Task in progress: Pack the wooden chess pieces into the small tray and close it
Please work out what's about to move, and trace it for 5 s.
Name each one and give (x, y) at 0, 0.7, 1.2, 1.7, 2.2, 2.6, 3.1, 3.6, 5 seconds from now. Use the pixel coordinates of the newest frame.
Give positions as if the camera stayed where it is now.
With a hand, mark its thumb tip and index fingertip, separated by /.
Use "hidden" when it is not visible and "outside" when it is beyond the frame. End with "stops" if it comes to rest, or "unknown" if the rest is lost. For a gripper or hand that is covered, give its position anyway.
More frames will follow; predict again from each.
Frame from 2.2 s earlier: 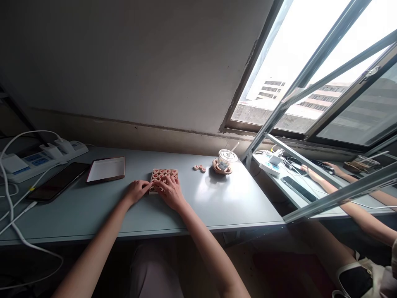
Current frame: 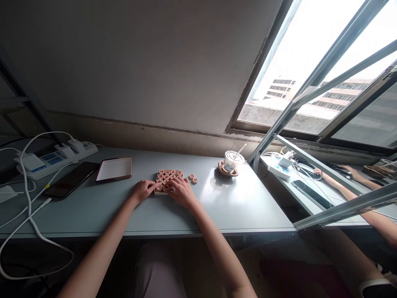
round wooden chess piece: (191, 177) (191, 177) (189, 178) (188, 178) (186, 179) (185, 180) (185, 180) (185, 180) (180, 187)
round wooden chess piece: (195, 180) (195, 180) hidden hidden hidden (194, 178) (180, 184) stops
left hand: (159, 184)/(156, 192) (159, 184)/(154, 194) (158, 184)/(152, 194) (159, 184)/(154, 194) (159, 184)/(154, 193) (158, 183)/(154, 193) (159, 183)/(156, 192) (157, 179)/(153, 192) (148, 178)/(147, 186)
right hand: (167, 190)/(167, 185) (167, 190)/(168, 189) (195, 176)/(197, 170) (191, 180)/(187, 176) (186, 182)/(184, 177) (188, 180)/(189, 176) (173, 189)/(174, 182) (191, 178)/(191, 171) (177, 190)/(175, 186)

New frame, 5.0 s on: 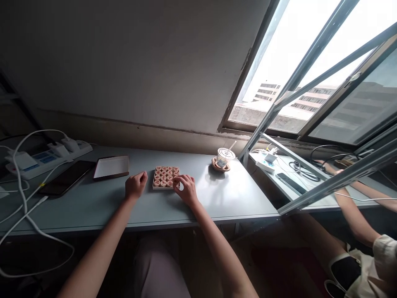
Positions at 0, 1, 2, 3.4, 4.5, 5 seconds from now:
cardboard box lid with white inside: (112, 167) (112, 167) (115, 166) (165, 179) stops
left hand: (146, 173)/(145, 182) (146, 172)/(144, 182) (128, 176)/(132, 172) (155, 176)/(153, 168) (158, 179)/(159, 171) (158, 180)/(158, 171)
right hand: (174, 183)/(172, 180) (174, 184)/(173, 183) (194, 177)/(191, 175) (170, 190)/(169, 176) stops

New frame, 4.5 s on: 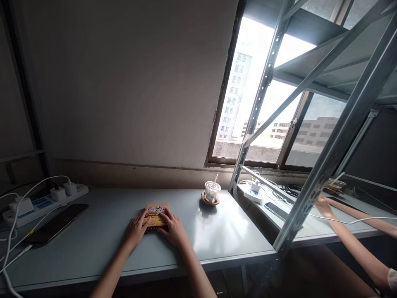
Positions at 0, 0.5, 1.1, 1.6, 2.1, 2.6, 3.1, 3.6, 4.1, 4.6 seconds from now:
cardboard box lid with white inside: (156, 216) (156, 215) (156, 216) (156, 216) (156, 216) (154, 217) (153, 216) (156, 208) (145, 211) (112, 219)
left hand: (148, 218)/(149, 209) (147, 219)/(148, 209) (147, 219)/(148, 210) (148, 219)/(149, 209) (148, 218)/(148, 209) (148, 219)/(148, 208) (148, 218)/(142, 206) (147, 216)/(142, 203) (141, 222)/(148, 213) (134, 219)/(138, 212)
right hand: (159, 232)/(160, 213) (158, 231)/(160, 213) (159, 231)/(160, 213) (158, 231)/(160, 213) (159, 230)/(159, 212) (158, 228)/(159, 212) (158, 228)/(161, 209) (161, 223)/(167, 204) (165, 220)/(167, 205) unknown

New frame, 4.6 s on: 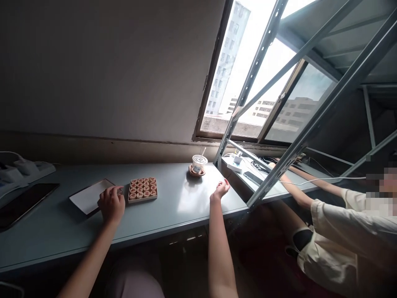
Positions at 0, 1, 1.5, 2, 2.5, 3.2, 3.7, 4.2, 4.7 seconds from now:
round wooden chess piece: (152, 180) (152, 180) (154, 179) (166, 179) hidden hidden hidden hidden (177, 176)
round wooden chess piece: (153, 185) (153, 185) (153, 185) (153, 185) (154, 182) hidden hidden hidden (176, 179)
round wooden chess piece: (153, 189) (153, 189) (153, 189) (153, 189) (153, 188) (152, 187) (165, 183) (171, 183) (177, 182)
left hand: (119, 195)/(122, 188) (128, 193)/(131, 188) (128, 193)/(131, 187) (129, 193)/(131, 188) (129, 193)/(128, 184) (128, 193)/(128, 185) (128, 193)/(130, 187) stops

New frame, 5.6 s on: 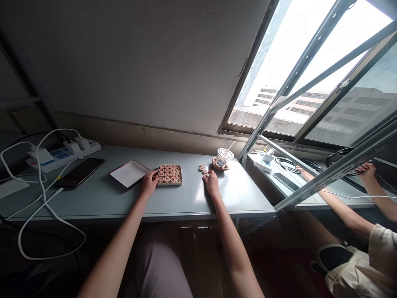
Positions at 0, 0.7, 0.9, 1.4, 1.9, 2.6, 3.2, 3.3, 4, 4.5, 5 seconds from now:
left hand: (157, 175)/(159, 171) (157, 175)/(159, 171) (157, 175)/(159, 171) (158, 174)/(160, 171) (157, 173)/(158, 170) (158, 173)/(158, 170) (156, 168)/(156, 168) (157, 165)/(158, 165) (164, 164)/(165, 166) stops
right hand: (205, 176)/(207, 172) (202, 173)/(202, 167) (199, 170)/(204, 162) (205, 169)/(201, 164) (205, 168)/(201, 164) (206, 168)/(202, 163) (194, 168)/(190, 166) (193, 168)/(188, 165) (187, 170)/(183, 163) (176, 167)/(173, 164) (174, 167)/(171, 165)

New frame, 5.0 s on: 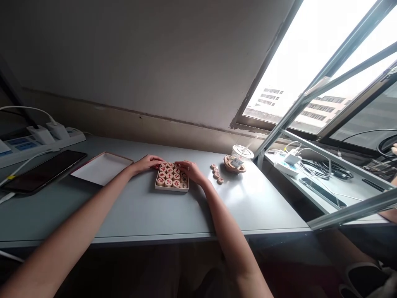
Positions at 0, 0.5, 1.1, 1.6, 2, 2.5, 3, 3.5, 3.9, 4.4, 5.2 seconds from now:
round wooden chess piece: (177, 165) (205, 168) stops
round wooden chess piece: hidden hidden (178, 170) (193, 164) (208, 170) stops
round wooden chess piece: hidden hidden hidden hidden (180, 176) (208, 172) (212, 175) stops
round wooden chess piece: hidden hidden hidden hidden hidden (176, 185) (175, 181) (193, 177) (212, 180) stops
right hand: (178, 166)/(174, 163) (204, 165)/(207, 166) (179, 172)/(177, 169) (188, 173)/(187, 167) (179, 180)/(177, 176) (206, 172)/(205, 171) (179, 184)/(172, 179) (192, 180)/(192, 177) (213, 180)/(209, 178) (172, 169)/(167, 164) (175, 173)/(172, 167)

